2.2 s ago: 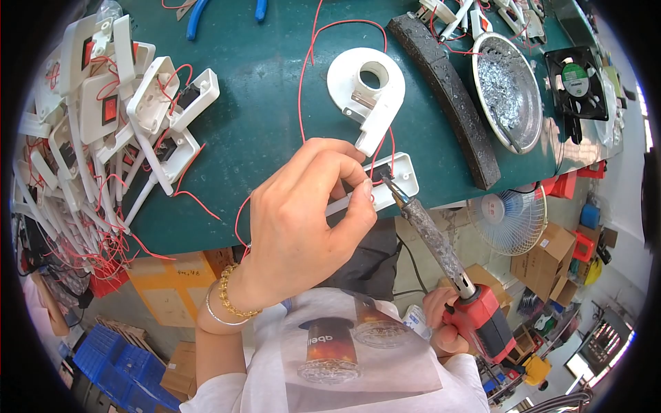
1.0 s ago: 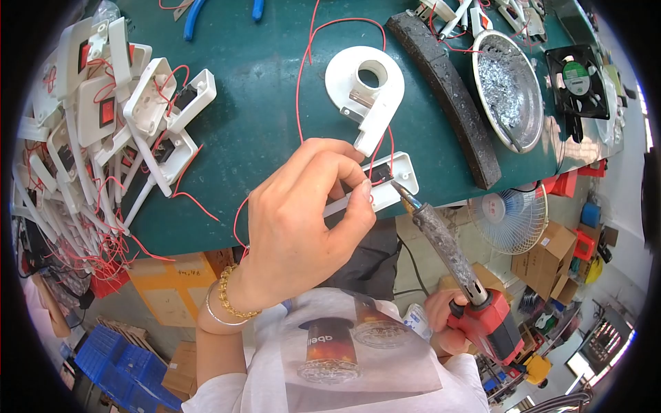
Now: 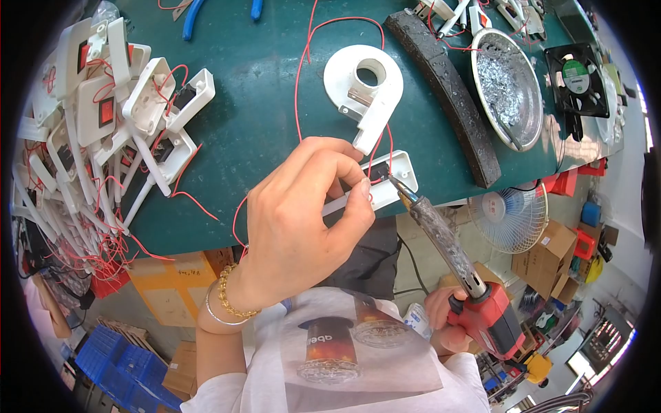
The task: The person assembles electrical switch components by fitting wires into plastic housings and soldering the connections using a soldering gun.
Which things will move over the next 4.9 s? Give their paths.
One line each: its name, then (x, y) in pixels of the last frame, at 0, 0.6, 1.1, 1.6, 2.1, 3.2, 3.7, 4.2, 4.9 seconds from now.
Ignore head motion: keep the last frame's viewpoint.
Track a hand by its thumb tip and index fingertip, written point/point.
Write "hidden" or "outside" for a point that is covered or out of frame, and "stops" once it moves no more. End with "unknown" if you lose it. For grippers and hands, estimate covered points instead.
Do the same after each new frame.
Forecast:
red soldering gun: (479, 299) (477, 298) (471, 298) (473, 296) (468, 297) (481, 291) (481, 290) (491, 284) (505, 279)
right hand: (439, 344)/(441, 318) (435, 337)/(440, 315) (439, 345)/(447, 323) (446, 348)/(442, 306) (445, 344)/(444, 308) (458, 340)/(450, 315) (460, 340)/(451, 314) (475, 329)/(453, 313) (481, 339)/(477, 268)

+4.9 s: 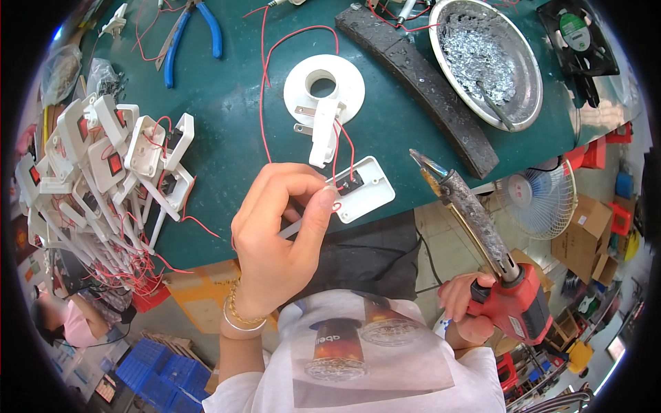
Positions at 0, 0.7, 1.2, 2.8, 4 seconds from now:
red soldering gun: (511, 281) (518, 282) hidden hidden (567, 242)
white switch housing with stem and plug: (352, 191) (346, 195) (216, 253) (37, 202) hidden
left hand: (328, 191)/(319, 189) (313, 187)/(314, 191) (164, 253)/(173, 239) unknown

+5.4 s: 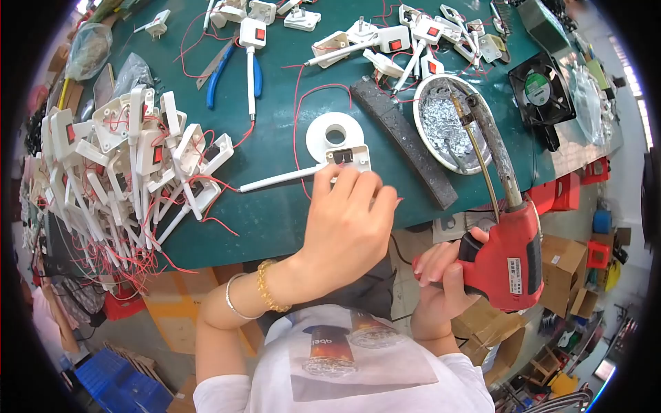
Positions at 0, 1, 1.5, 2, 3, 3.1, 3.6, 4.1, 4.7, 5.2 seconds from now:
red soldering gun: (511, 222) (457, 197) (472, 251) (449, 253) (430, 272) (437, 269) (435, 264) (440, 262) stops
white switch housing with stem and plug: (341, 160) (337, 177) (343, 175) (347, 173) (347, 173) (347, 173) hidden hidden (349, 172) (348, 173)
left hand: (381, 207)/(385, 193) (332, 201)/(330, 197) (335, 183)/(333, 179) (342, 184)/(339, 178) stops
right hand: (454, 260)/(472, 219) (388, 231)/(401, 216) (455, 309)/(445, 251) (450, 301)/(421, 258) (394, 301)/(401, 296) (403, 300)/(405, 296) (420, 292)/(411, 297) (422, 293)/(419, 293) (426, 293)/(417, 295) (432, 293)/(416, 293)

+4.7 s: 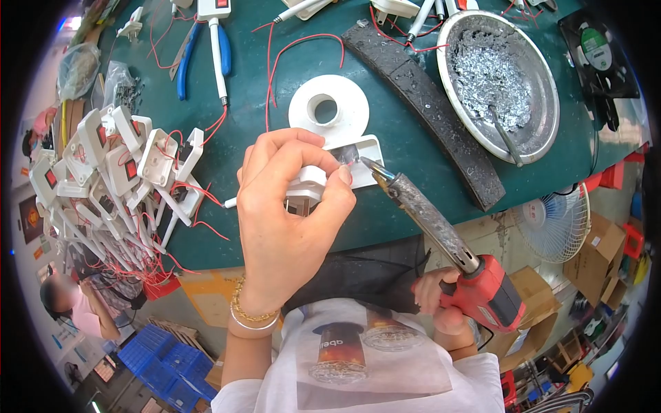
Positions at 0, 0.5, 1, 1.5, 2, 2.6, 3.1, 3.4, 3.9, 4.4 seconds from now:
red soldering gun: (473, 272) (472, 270) (474, 270) (482, 270) (490, 269) (506, 267) (510, 271) (523, 278) (526, 270) (525, 263)
white switch housing with stem and plug: (345, 162) (345, 162) (344, 162) (347, 162) (345, 163) (338, 168) (303, 150) (312, 148) hidden (55, 150)
left hand: (342, 181)/(331, 172) (331, 178)/(323, 175) (337, 179)/(326, 175) (341, 179)/(330, 174) (341, 179)/(330, 174) (337, 177)/(324, 175) (268, 215)/(238, 188) (244, 202)/(237, 194) (55, 250)/(46, 248) (89, 210)/(78, 201)
right hand: (447, 316)/(439, 307) (454, 318)/(438, 306) (452, 317)/(438, 309) (461, 333)/(447, 264) (466, 332)/(452, 264) (479, 329)/(469, 266) (480, 333)/(471, 267) (491, 338)/(484, 272) (500, 326)/(494, 262) (499, 316)/(492, 259)

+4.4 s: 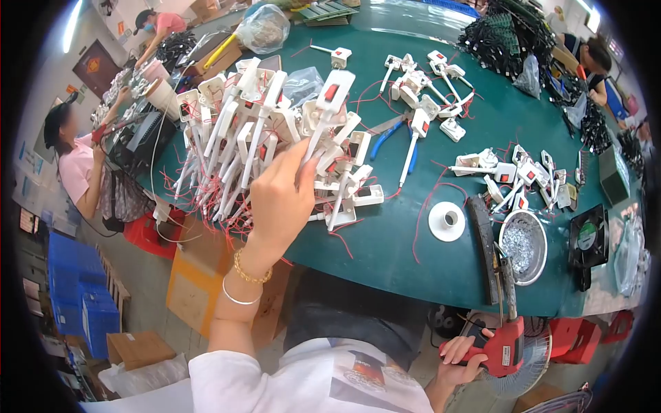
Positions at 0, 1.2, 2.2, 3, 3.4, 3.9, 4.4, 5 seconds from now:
red soldering gun: (508, 328) (514, 337) (515, 328) (510, 283) (508, 286) (510, 286) (522, 281) (512, 285)
white switch housing with stem and plug: (332, 100) (323, 134) stops
white switch housing with stem and plug: (419, 126) (421, 125) (431, 260) (435, 273) (441, 268) (450, 268) stops
left hand: (310, 157)/(304, 141) (417, 156)/(413, 153) (395, 263)/(410, 245) (439, 272)/(443, 267) (435, 263)/(438, 258) (442, 267)/(445, 262) (442, 268)/(445, 261) (441, 275)/(443, 268)
right hand: (489, 357)/(490, 328) (491, 367)/(493, 333) (470, 340)/(495, 321) (459, 296)/(475, 272) (460, 298)/(489, 279) (452, 306)/(468, 277) (474, 297)/(496, 278) (464, 305)/(486, 286)

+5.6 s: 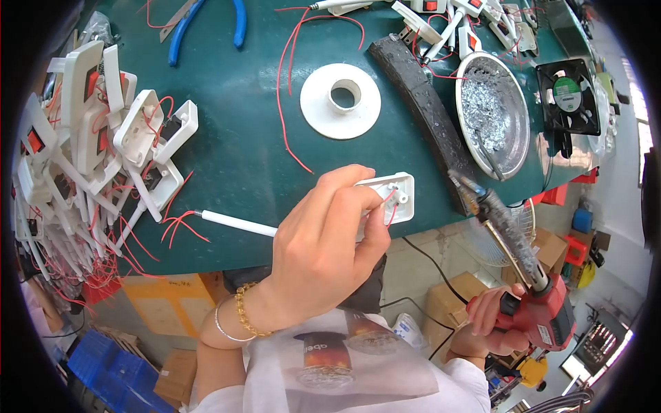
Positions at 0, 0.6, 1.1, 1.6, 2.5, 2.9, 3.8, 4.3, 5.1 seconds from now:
red soldering gun: (537, 292) (528, 297) (556, 284) (521, 221) (498, 291) (493, 288) (489, 288) (485, 291) (494, 292)
white switch housing with stem and plug: (385, 202) (397, 209) (400, 210) (389, 207) (390, 200) stops
left hand: (374, 213)/(369, 204) (382, 218)/(380, 210) (381, 222)/(383, 207) (376, 212)/(376, 199) (377, 211)/(380, 206) (373, 210)/(377, 206) (373, 211)/(375, 206) (379, 208)/(379, 205) (377, 210)/(381, 206)
right hand: (521, 352)/(519, 276) (515, 359)/(500, 300) (505, 339)/(513, 264) (460, 310)/(462, 209) (492, 324)/(479, 289) (485, 310)/(477, 307) (481, 337)/(471, 308) (470, 318)/(467, 307) (484, 338)/(465, 314)

